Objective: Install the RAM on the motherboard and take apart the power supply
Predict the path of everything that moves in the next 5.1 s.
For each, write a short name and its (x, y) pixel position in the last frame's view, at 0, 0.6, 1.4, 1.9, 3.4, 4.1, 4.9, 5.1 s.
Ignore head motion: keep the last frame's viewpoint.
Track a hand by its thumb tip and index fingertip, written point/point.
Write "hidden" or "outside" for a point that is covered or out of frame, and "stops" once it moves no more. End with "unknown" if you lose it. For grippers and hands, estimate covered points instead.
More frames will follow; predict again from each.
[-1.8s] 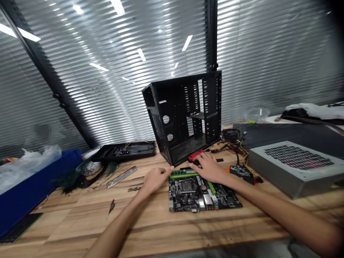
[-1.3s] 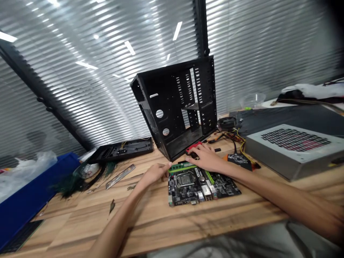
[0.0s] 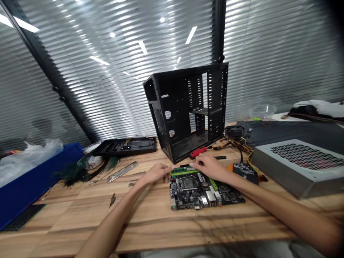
right hand: (190, 163)/(198, 168) (189, 164)/(198, 167) (192, 161)/(206, 170) (191, 163)/(207, 171) (200, 165)/(207, 169) (200, 165)/(207, 168) (201, 164)/(211, 169) (197, 160)/(209, 167)

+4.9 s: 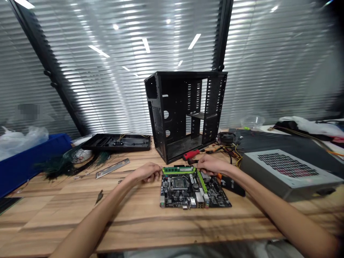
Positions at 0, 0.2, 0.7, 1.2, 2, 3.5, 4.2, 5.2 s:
left hand: (164, 167)/(160, 176) (166, 163)/(159, 174) (168, 164)/(159, 173) (165, 168)/(161, 174) (163, 170)/(161, 175) (165, 169)/(162, 176) (163, 171)/(162, 178) (169, 176)/(159, 181)
right hand: (193, 166)/(203, 171) (189, 162)/(201, 169) (188, 162)/(197, 169) (198, 149)/(202, 158) (196, 167)/(201, 172) (206, 178)/(208, 175) (191, 178)/(191, 178) (206, 146)/(205, 146)

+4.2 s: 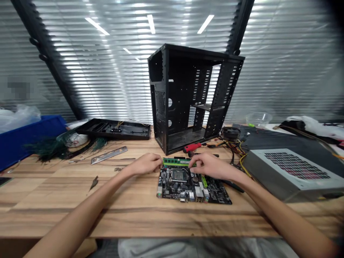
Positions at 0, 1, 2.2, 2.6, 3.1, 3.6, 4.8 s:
red-handled screwdriver: (193, 147) (193, 147) (212, 160) (204, 179) hidden hidden (185, 193)
left hand: (162, 162)/(160, 169) (168, 167)/(157, 171) (172, 167)/(160, 173) (176, 176)/(163, 173) (193, 219)/(186, 187) (192, 214)/(184, 191) (187, 204)/(183, 191)
right hand: (190, 171)/(190, 170) (210, 139)/(208, 139) (210, 140)/(219, 146) (200, 172)/(205, 179) unknown

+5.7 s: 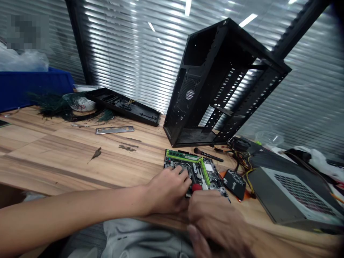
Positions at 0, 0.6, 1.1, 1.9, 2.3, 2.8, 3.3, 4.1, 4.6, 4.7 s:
red-handled screwdriver: (198, 190) (195, 186) (199, 189) (197, 185) (197, 191) (197, 199) (215, 178) (234, 157) stops
left hand: (188, 199)/(186, 184) (188, 197)/(185, 183) (191, 198)/(185, 183) (187, 197)/(184, 183) (186, 196)/(184, 183) (185, 195)/(181, 184) (183, 165)/(163, 174) (173, 143)/(157, 151) (168, 129)/(170, 144) (168, 129)/(171, 144)
right hand: (186, 220)/(199, 242) (188, 212)/(197, 239) (195, 215)/(197, 233) (192, 208)/(201, 233) unknown

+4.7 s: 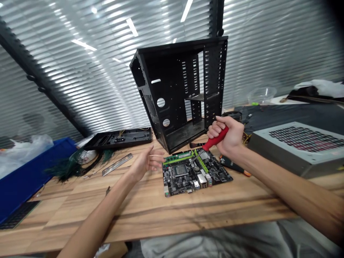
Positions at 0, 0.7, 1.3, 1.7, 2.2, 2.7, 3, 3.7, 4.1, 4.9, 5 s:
red-handled screwdriver: (213, 141) (213, 141) (213, 141) (212, 141) (212, 141) (212, 141) (210, 142) (214, 140) (226, 134) hidden hidden
left hand: (154, 145)/(163, 155) (160, 147)/(172, 156) (162, 148)/(174, 157) (154, 145)/(180, 152) (157, 150)/(187, 158) (177, 183)/(178, 156) (177, 173)/(173, 155) (170, 165)/(177, 158) (173, 168)/(178, 158) stops
right hand: (216, 117)/(226, 127) (216, 117)/(226, 128) (216, 117)/(225, 128) (216, 117)/(225, 129) (217, 118)/(225, 128) (217, 118)/(225, 129) (216, 119)/(223, 129) (220, 116)/(227, 127) (233, 106)/(243, 119) (189, 161)/(178, 157) (189, 160)/(180, 157)

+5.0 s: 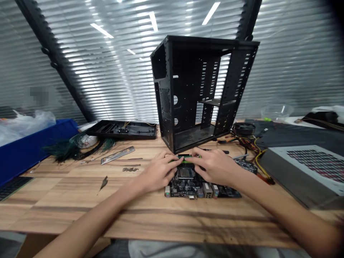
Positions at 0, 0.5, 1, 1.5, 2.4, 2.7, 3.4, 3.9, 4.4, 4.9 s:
red-handled screwdriver: hidden hidden hidden hidden (227, 148) (240, 164) (226, 166) (224, 167) (229, 164) (225, 178)
left hand: (176, 169)/(185, 160) (180, 172)/(188, 165) (181, 173)/(190, 169) (183, 173)/(186, 170) (180, 172)/(190, 166) (180, 167)/(182, 164) (200, 194)/(195, 161) (198, 197)/(193, 166) (204, 206)/(194, 167) (203, 202)/(195, 169)
right hand: (196, 164)/(185, 159) (200, 165)/(196, 168) (203, 167)/(195, 170) (202, 166)/(194, 169) (213, 143)/(208, 141) (235, 159)/(232, 155) (238, 151)/(230, 152) (234, 148)/(224, 152) (211, 157)/(216, 168) (204, 178)/(214, 188)

